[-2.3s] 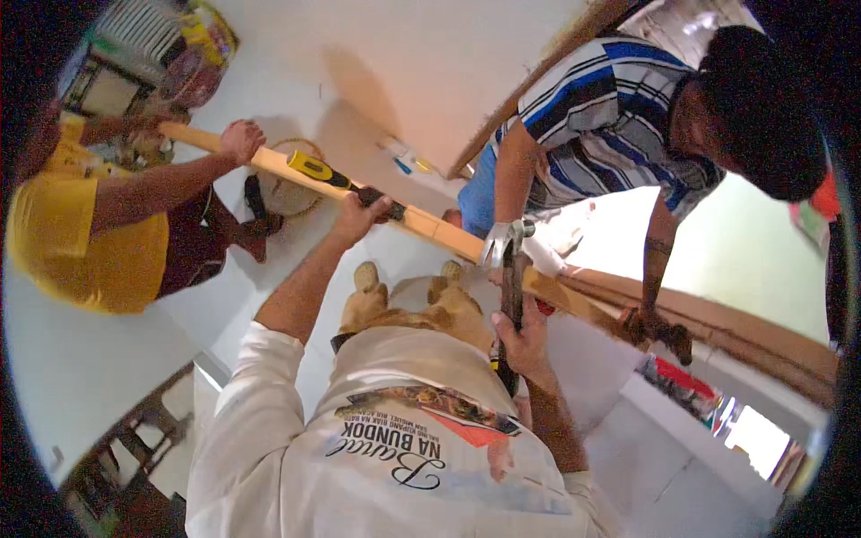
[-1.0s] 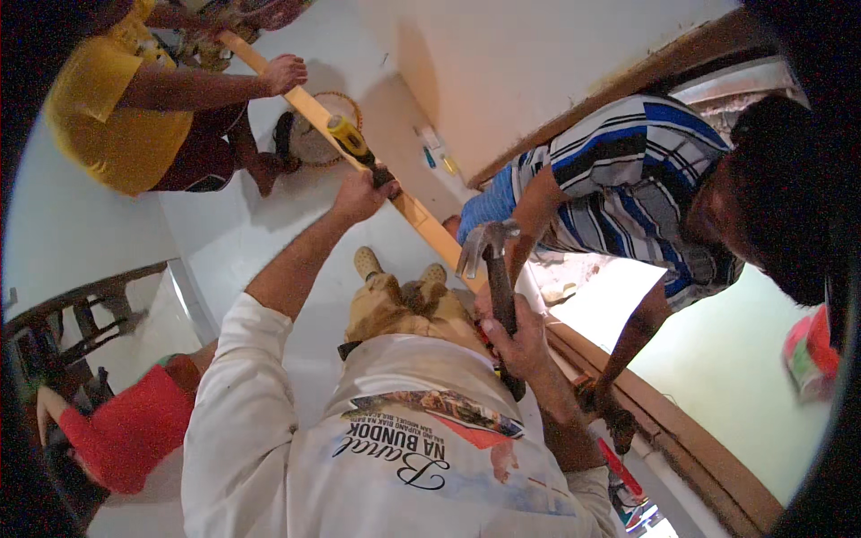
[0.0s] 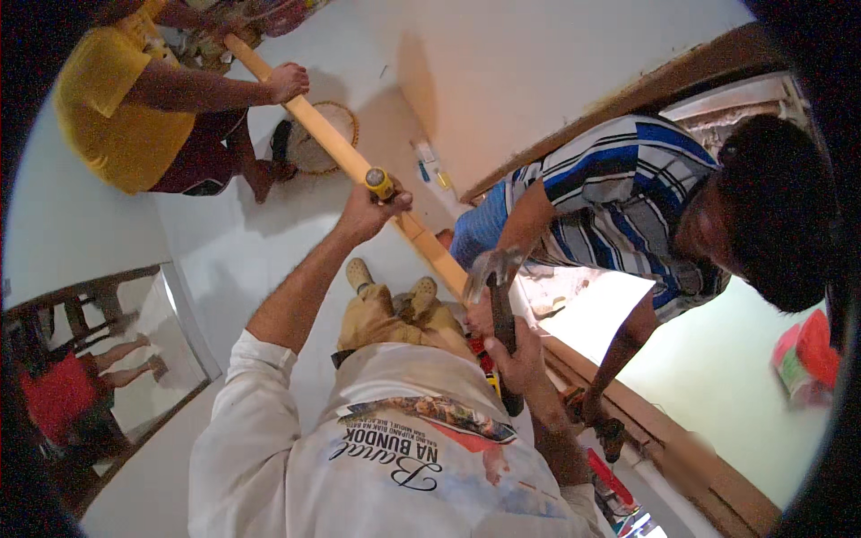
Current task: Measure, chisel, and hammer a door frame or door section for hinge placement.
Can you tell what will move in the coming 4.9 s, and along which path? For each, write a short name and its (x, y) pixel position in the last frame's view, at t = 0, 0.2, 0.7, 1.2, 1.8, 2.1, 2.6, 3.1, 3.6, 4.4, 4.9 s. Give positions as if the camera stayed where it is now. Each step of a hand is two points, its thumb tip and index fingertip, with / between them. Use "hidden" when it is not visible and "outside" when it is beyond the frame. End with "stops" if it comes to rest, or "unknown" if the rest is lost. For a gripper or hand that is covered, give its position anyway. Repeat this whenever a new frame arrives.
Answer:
chisel with yellow and black handle: (382, 186) (325, 179) (390, 271) (452, 253) (381, 226) (356, 249) (310, 237) (305, 238) (391, 269) (475, 377) (449, 362)
claw hammer with dark handle: (502, 316) (504, 335) (477, 358) (425, 276) (340, 252) (320, 255) (277, 243) (277, 235) (369, 294) (450, 408) (436, 395)
left hand: (406, 193)/(406, 192) (349, 168)/(347, 175) (394, 288)/(387, 276) (420, 291)/(447, 245) (349, 257)/(350, 251) (326, 267)/(328, 259) (284, 251)/(292, 243) (274, 247)/(285, 238) (378, 304)/(386, 289) (348, 322)/(344, 312) (351, 345)/(362, 327)
right hand: (487, 341)/(497, 315) (490, 357)/(503, 335) (467, 383)/(483, 368) (388, 300)/(424, 289) (374, 375)/(369, 371) (368, 383)/(372, 381) (378, 309)/(382, 303) (374, 330)/(378, 331) (343, 313)/(405, 287) (437, 412)/(447, 409) (421, 406)/(440, 394)

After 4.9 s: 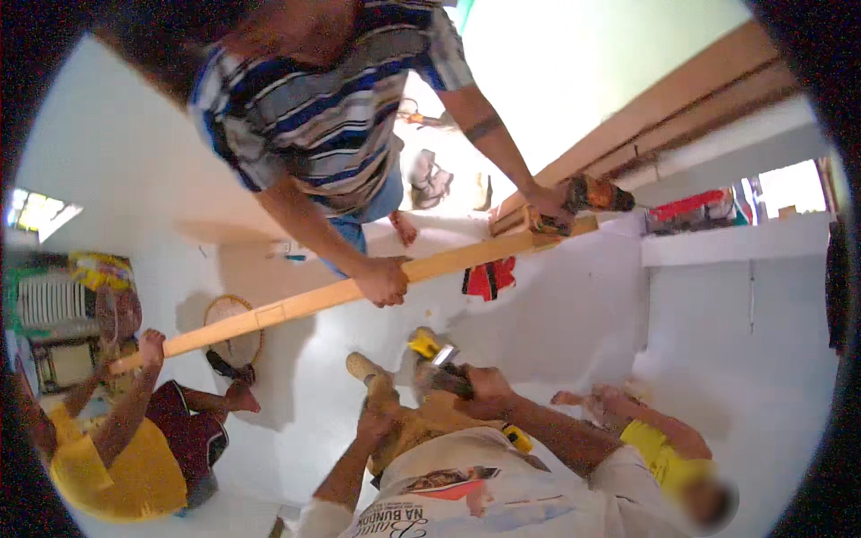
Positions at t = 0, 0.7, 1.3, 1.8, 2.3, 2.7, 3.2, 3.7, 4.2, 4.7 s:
chisel with yellow and black handle: (429, 350) (273, 356) (240, 458) (249, 431) (261, 424) (243, 413) (240, 404) (249, 390) (216, 355) (221, 312)
claw hammer with dark handle: (455, 379) (334, 382) (243, 488) (247, 456) (250, 444) (240, 438) (234, 430) (245, 414) (226, 387) (230, 347)
red carpenter pencil: hidden hidden hidden hidden hidden hidden hidden hidden (445, 439) (480, 402)
left hand: (392, 415)/(383, 395) (308, 356)/(306, 345) (250, 474)/(243, 461) (265, 456)/(256, 442) (270, 441)/(259, 431) (257, 435)/(247, 429) (250, 428)/(243, 420) (259, 415)/(255, 403) (233, 373)/(227, 365) (239, 330)/(229, 323)
right hand: (456, 401)/(458, 374) (407, 377)/(389, 352) (410, 386)/(409, 385) (440, 407)/(441, 406) (426, 421)/(427, 408) (416, 419)/(421, 412) (409, 412)/(418, 406) (424, 413)/(436, 416) (452, 468)/(452, 460) (451, 433)/(455, 426)

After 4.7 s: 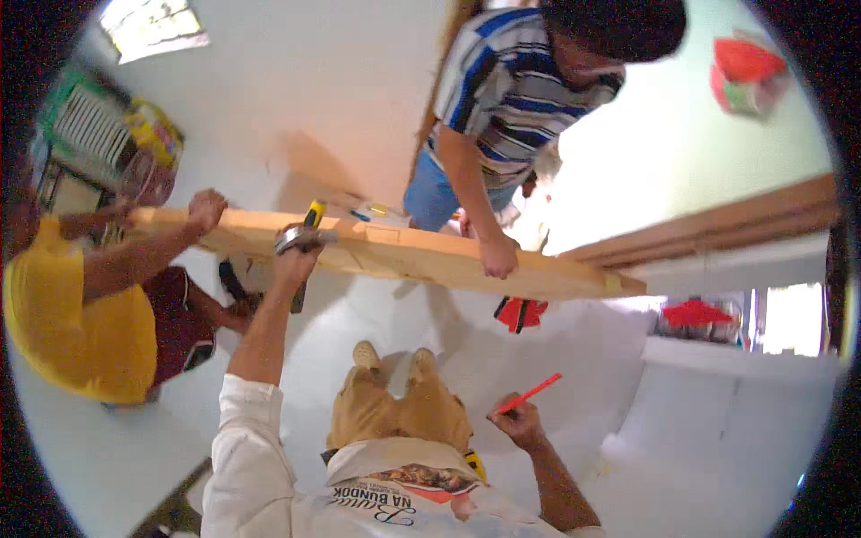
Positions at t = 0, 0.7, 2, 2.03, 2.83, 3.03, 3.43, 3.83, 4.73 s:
chisel with yellow and black handle: (312, 219) (307, 193) (316, 160) (315, 160) (316, 168) stops
claw hammer with dark handle: (301, 256) (294, 229) (304, 188) (304, 188) (306, 193) stops
red carpenter pencil: (529, 394) (413, 205) (383, 195) (384, 195) (379, 210) (379, 214) (388, 212) (411, 219) (415, 222)
left hand: (323, 243)/(312, 234) (318, 219)/(306, 204) (319, 194)/(306, 176) (318, 194)/(306, 176) (321, 198)/(307, 185) (321, 197)/(308, 184) (320, 199)/(306, 188) (319, 197)/(304, 185) (316, 201)/(301, 193)
right hand: (492, 416)/(498, 411) (385, 233)/(384, 223) (370, 219)/(373, 207) (370, 219)/(374, 207) (368, 226)/(367, 218) (368, 227)/(366, 221) (374, 224)/(372, 219) (393, 227)/(391, 224) (393, 230)/(393, 223)

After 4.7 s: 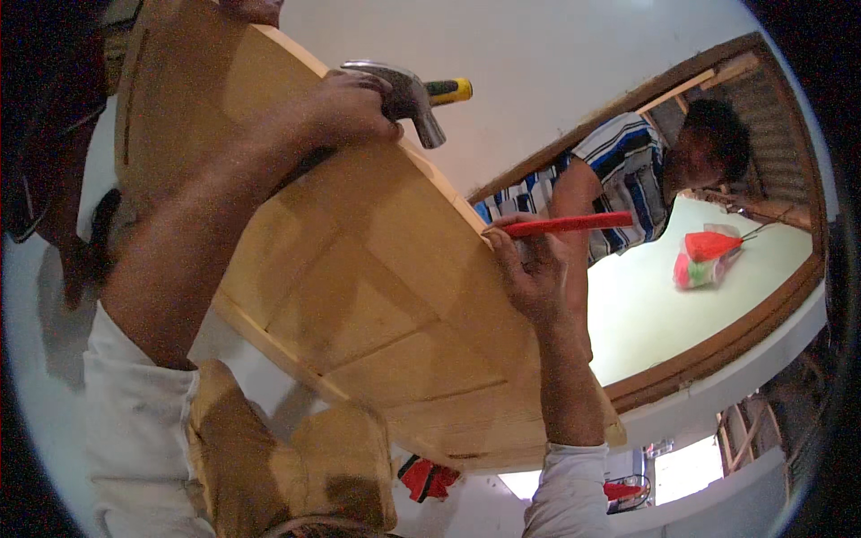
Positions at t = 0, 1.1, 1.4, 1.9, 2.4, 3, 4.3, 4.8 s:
chisel with yellow and black handle: (441, 93) (445, 98) (446, 97) (446, 94) (442, 92) (445, 94) (313, 110) (290, 133)
claw hammer with dark handle: (373, 113) (378, 116) (378, 116) (375, 115) (370, 115) (376, 116) (271, 134) (247, 145)
red carpenter pencil: (560, 225) (529, 189) (526, 190) (533, 211) (558, 250) (549, 235) outside hidden
left hand: (390, 134)/(364, 119) (398, 135)/(377, 125) (397, 136)/(378, 123) (396, 138)/(375, 124) (394, 136)/(371, 123) (393, 138)/(376, 122) (310, 145)/(317, 122) (267, 157)/(283, 125)
right hand: (496, 231)/(500, 223) (466, 204)/(473, 197) (466, 206)/(473, 195) (470, 221)/(478, 211) (493, 251)/(502, 240) (483, 238)/(492, 227) outside outside

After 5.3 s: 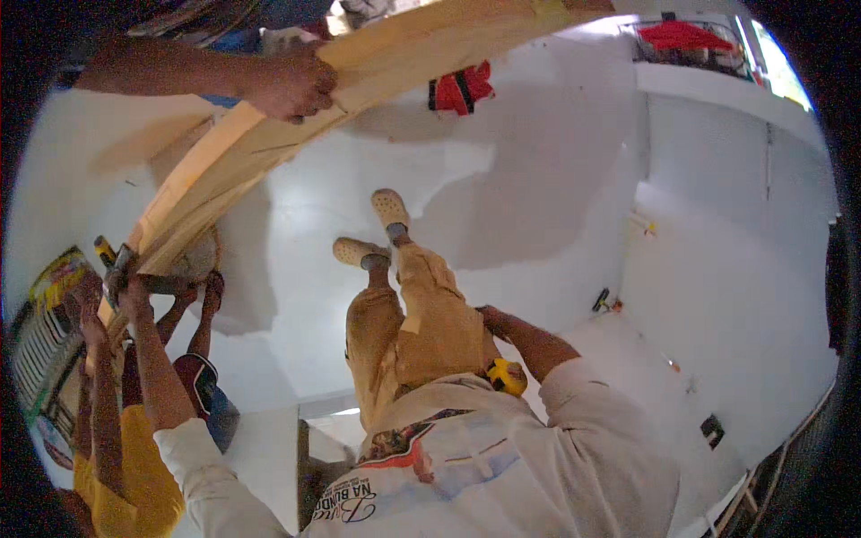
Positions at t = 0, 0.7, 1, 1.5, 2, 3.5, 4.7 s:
chisel with yellow and black handle: (108, 256) (92, 258) (86, 270) (116, 245) (202, 273) (205, 153) (199, 124)
claw hammer with dark handle: (145, 280) (129, 285) (121, 295) (137, 271) (212, 304) (417, 227) (416, 222)
left hand: (124, 264)/(121, 259) (114, 270)/(107, 263) (111, 277)/(105, 269) (127, 261)/(110, 268) (213, 290)/(198, 287) (242, 148)/(221, 105) (232, 107)/(213, 86)
right hand: (461, 316)/(458, 314) (460, 295)/(455, 296) (436, 303)/(448, 310) (458, 280)/(456, 274) (438, 282)/(439, 267) (413, 266)/(416, 251) (415, 276)/(416, 259)

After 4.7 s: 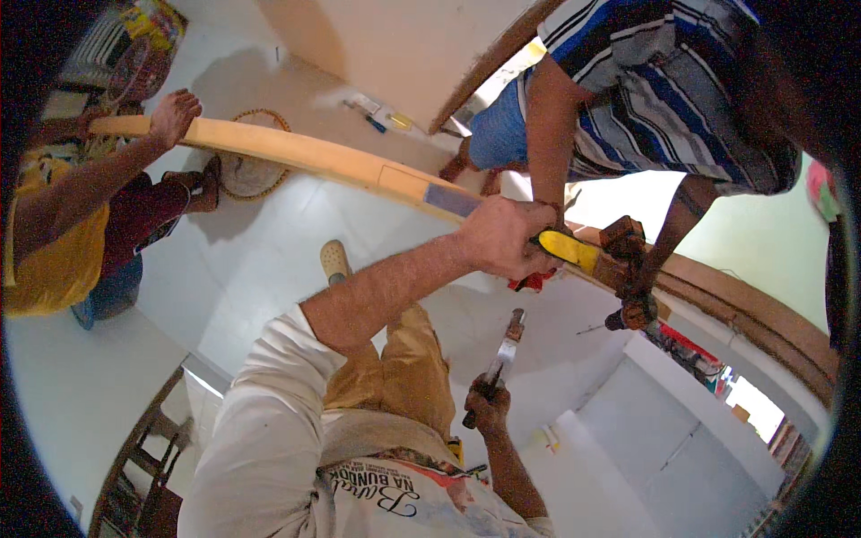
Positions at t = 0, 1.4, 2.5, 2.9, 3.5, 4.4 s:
claw hammer with dark handle: (496, 366) (556, 342) (593, 336) (595, 329) (580, 318) (574, 329)
left hand: (544, 259)/(547, 231) (539, 258)/(540, 231) (532, 258)/(542, 226) (537, 248)/(542, 218) (532, 247)/(536, 219) (527, 251)/(537, 219)
right hand: (471, 392)/(476, 383) (547, 335)/(558, 327) (574, 330)/(577, 324) (572, 325)/(574, 317) (554, 325)/(555, 317) (567, 329)/(570, 325)

